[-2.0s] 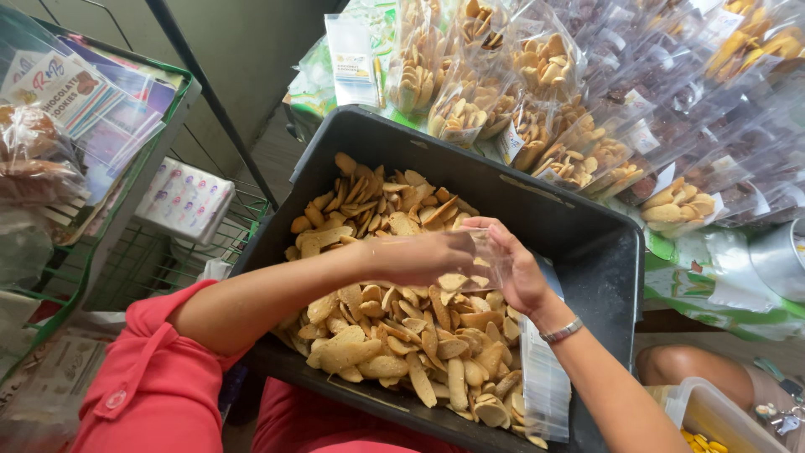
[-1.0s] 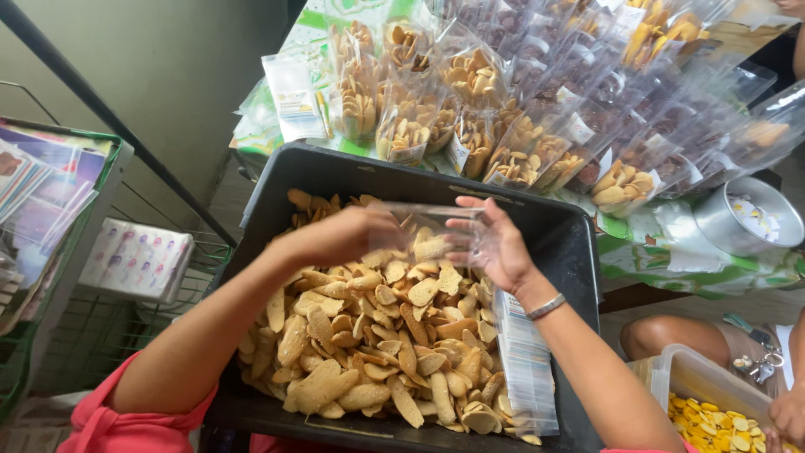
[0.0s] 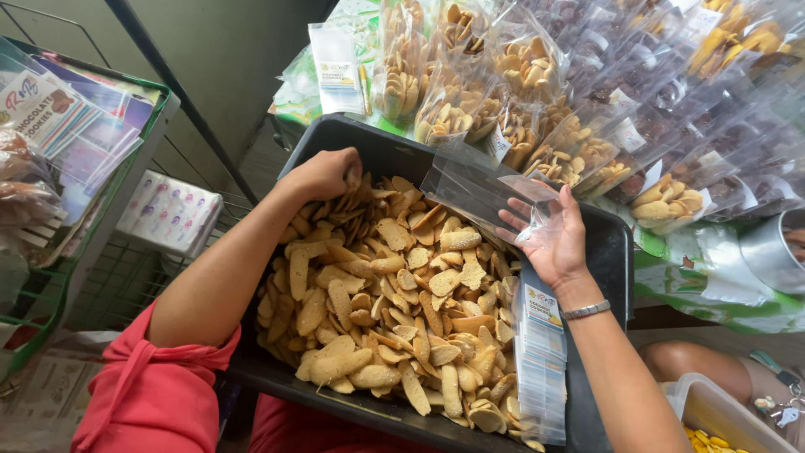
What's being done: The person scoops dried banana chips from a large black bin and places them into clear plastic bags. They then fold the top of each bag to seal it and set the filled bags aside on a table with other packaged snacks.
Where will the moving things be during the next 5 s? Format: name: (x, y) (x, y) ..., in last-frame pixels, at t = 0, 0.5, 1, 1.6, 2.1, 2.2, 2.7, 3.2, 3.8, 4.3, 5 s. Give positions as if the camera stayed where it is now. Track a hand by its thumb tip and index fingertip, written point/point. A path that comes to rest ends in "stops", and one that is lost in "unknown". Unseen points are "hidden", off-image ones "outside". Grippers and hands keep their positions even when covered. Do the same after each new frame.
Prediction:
clear plastic bag with label: (491, 196) (501, 190) (497, 195) (495, 197) (502, 195) (500, 191) (519, 194) (506, 194) stops
left hand: (352, 182)/(358, 169) (383, 185)/(380, 164) (358, 206)/(358, 175) (362, 213)/(364, 177) (365, 209)/(359, 181) (368, 212)/(359, 178) (453, 296)/(475, 271) (447, 289)/(446, 257) (433, 277)/(424, 259) (453, 292)/(478, 273) (442, 318)/(466, 278)
right hand: (570, 189)/(532, 182) (579, 188)/(537, 186) (579, 188)/(534, 183) (577, 187)/(533, 184) (582, 186)/(536, 182) (582, 187)/(538, 183) (595, 196)/(552, 188) (589, 201)/(549, 196) (581, 196)/(539, 192) stops

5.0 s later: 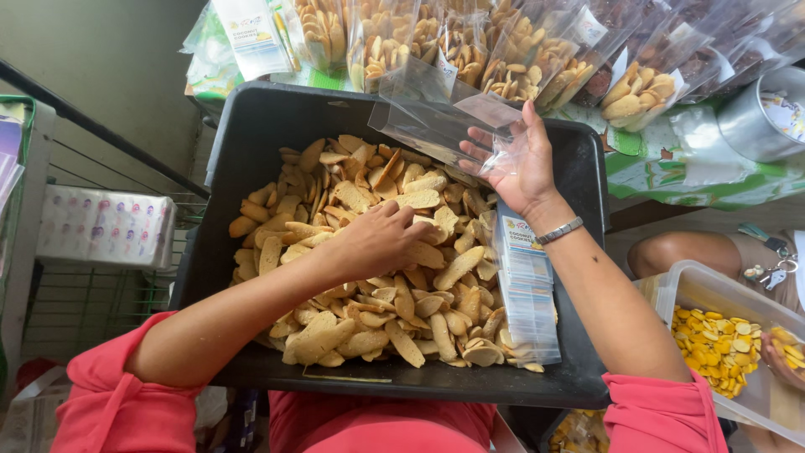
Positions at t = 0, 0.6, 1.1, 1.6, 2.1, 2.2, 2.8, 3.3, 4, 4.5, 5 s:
clear plastic bag with label: (449, 122) (448, 119) (449, 116) (450, 115) (471, 114) (470, 116) (463, 121) stops
handful of banana chips: hidden hidden (453, 251) (441, 232) (387, 160) (390, 170) (392, 178) (403, 215) (409, 252) (424, 270) (422, 244)
left hand: (415, 265)/(431, 219) (430, 257)/(439, 220) (454, 274)/(458, 231) (436, 269)/(452, 216) (396, 190)/(405, 170) (388, 199)/(398, 172) (399, 205)/(399, 180) (390, 215)/(389, 191) (397, 264)/(409, 235) (412, 269)/(425, 239) (407, 250)/(420, 217)
right hand: (534, 104)/(490, 110) (533, 104)/(490, 111) (537, 103)/(490, 108) (535, 99)/(491, 108) (553, 94)/(504, 97) (552, 95)/(504, 97) (545, 97)/(499, 101) stops

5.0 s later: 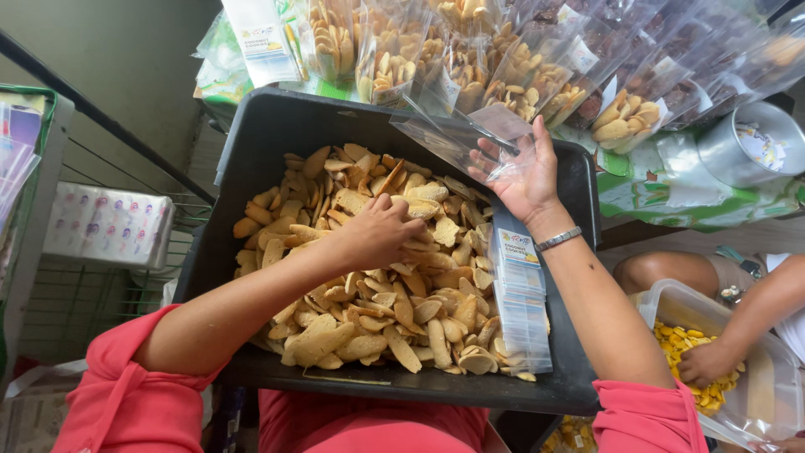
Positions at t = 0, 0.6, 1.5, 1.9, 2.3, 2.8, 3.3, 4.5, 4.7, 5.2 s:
clear plastic bag with label: (465, 140) (464, 138) (452, 139) (446, 157) (412, 192) (480, 126) (471, 128) stops
handful of banana chips: (424, 254) (424, 248) (356, 101) (399, 156) (421, 195) (479, 132) (474, 134) stops
small handful of banana chips: hidden hidden hidden hidden hidden hidden (416, 213) (430, 205) (405, 231) (417, 221)
left hand: (410, 259)/(423, 228) (413, 262)/(432, 229) (353, 114)/(355, 74) (397, 171)/(412, 135) (419, 224)/(450, 202) (376, 145)/(375, 140) (410, 214)/(415, 193) (428, 223)/(421, 207) (397, 238)/(405, 208) (409, 228)/(426, 198)
right hand: (545, 120)/(499, 120) (545, 117)/(498, 118) (530, 121)/(490, 129) (509, 129)/(466, 137) (476, 150)/(434, 154) (562, 112)/(501, 100) (565, 116)/(508, 102) (559, 117)/(503, 104) stops

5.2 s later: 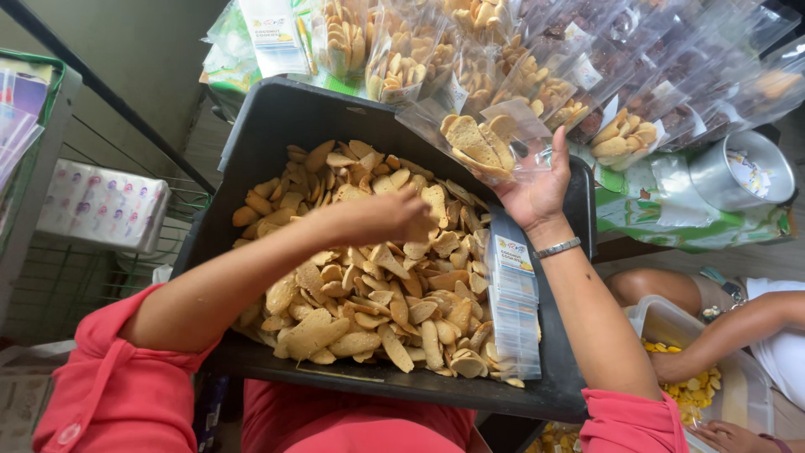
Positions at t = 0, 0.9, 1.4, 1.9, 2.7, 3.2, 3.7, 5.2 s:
clear plastic bag with label: (478, 140) (460, 150) (437, 182) (443, 188) (438, 205) (432, 203) (449, 191) (483, 131)
handful of banana chips: (479, 145) (463, 167) hidden hidden hidden hidden hidden hidden
small handful of banana chips: (421, 224) (400, 123) (442, 179) (461, 184) hidden hidden hidden hidden
left hand: (413, 231)/(431, 202) (399, 136)/(408, 106) (431, 199)/(439, 165) (424, 209)/(450, 190) (426, 191)/(435, 173) (419, 207)/(453, 185) (412, 193)/(435, 164) (392, 215)/(391, 202)
right hand: (566, 129)/(512, 114) (540, 135)/(491, 130) (509, 148)/(460, 147) (519, 148)/(471, 143) (493, 169)/(455, 149) (490, 164)/(450, 154) (515, 152)/(470, 148) (563, 132)/(510, 115)

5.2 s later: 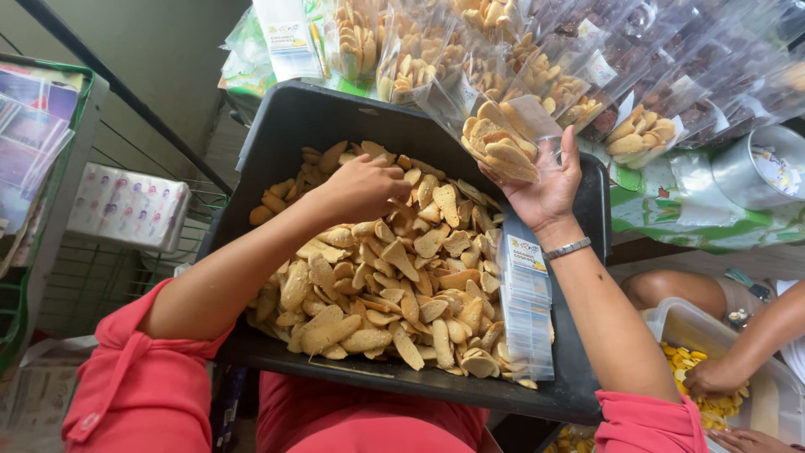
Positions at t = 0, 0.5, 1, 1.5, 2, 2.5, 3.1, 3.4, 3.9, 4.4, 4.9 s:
clear plastic bag with label: (494, 130) (495, 133) (491, 135) (487, 133) (487, 137) (484, 135) stops
left hand: (403, 213)/(402, 200) (442, 247)/(450, 223) (430, 239)/(437, 217) (445, 246)/(451, 225) (427, 242)/(449, 227) (439, 243)/(451, 232) (442, 272)/(453, 264) (437, 284)/(455, 257) (435, 268)/(436, 249) (436, 276)/(438, 256) (458, 301)/(492, 284)

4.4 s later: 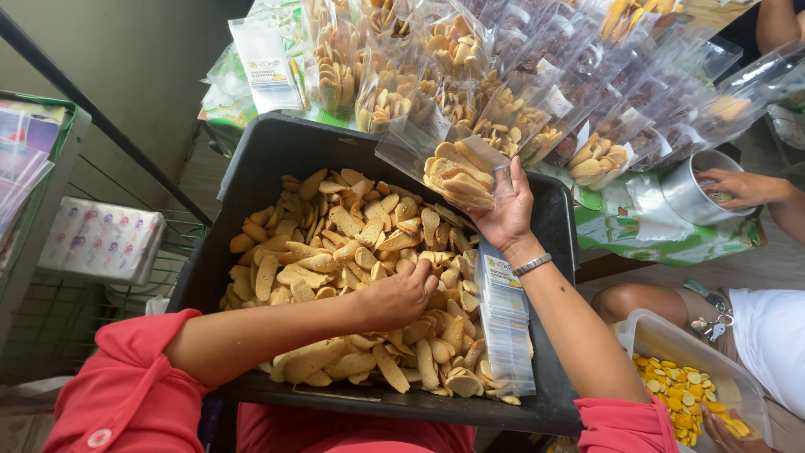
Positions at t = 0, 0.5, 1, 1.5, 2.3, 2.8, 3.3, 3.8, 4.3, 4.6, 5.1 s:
clear plastic bag with label: (449, 166) (449, 167) (448, 167) (447, 166) (449, 167) (454, 162) (452, 165) (456, 165) (462, 159) stops
left hand: (413, 299)/(415, 279) (436, 322)/(467, 303) (422, 326)/(442, 305) (419, 314)/(424, 307) (432, 318)/(441, 310) (406, 242)/(405, 229) (398, 251)/(396, 232) (420, 221)/(435, 211) (430, 238)/(431, 234) (441, 230)/(447, 218) (442, 246)/(444, 239)
right hand: (521, 159)/(480, 148) (521, 159)/(481, 148) (520, 159)/(481, 150) (517, 159)/(478, 148) (522, 155)/(479, 144) (529, 159)/(485, 143) (526, 160)/(484, 145) (531, 159)/(484, 146) (538, 159)/(492, 143) stops

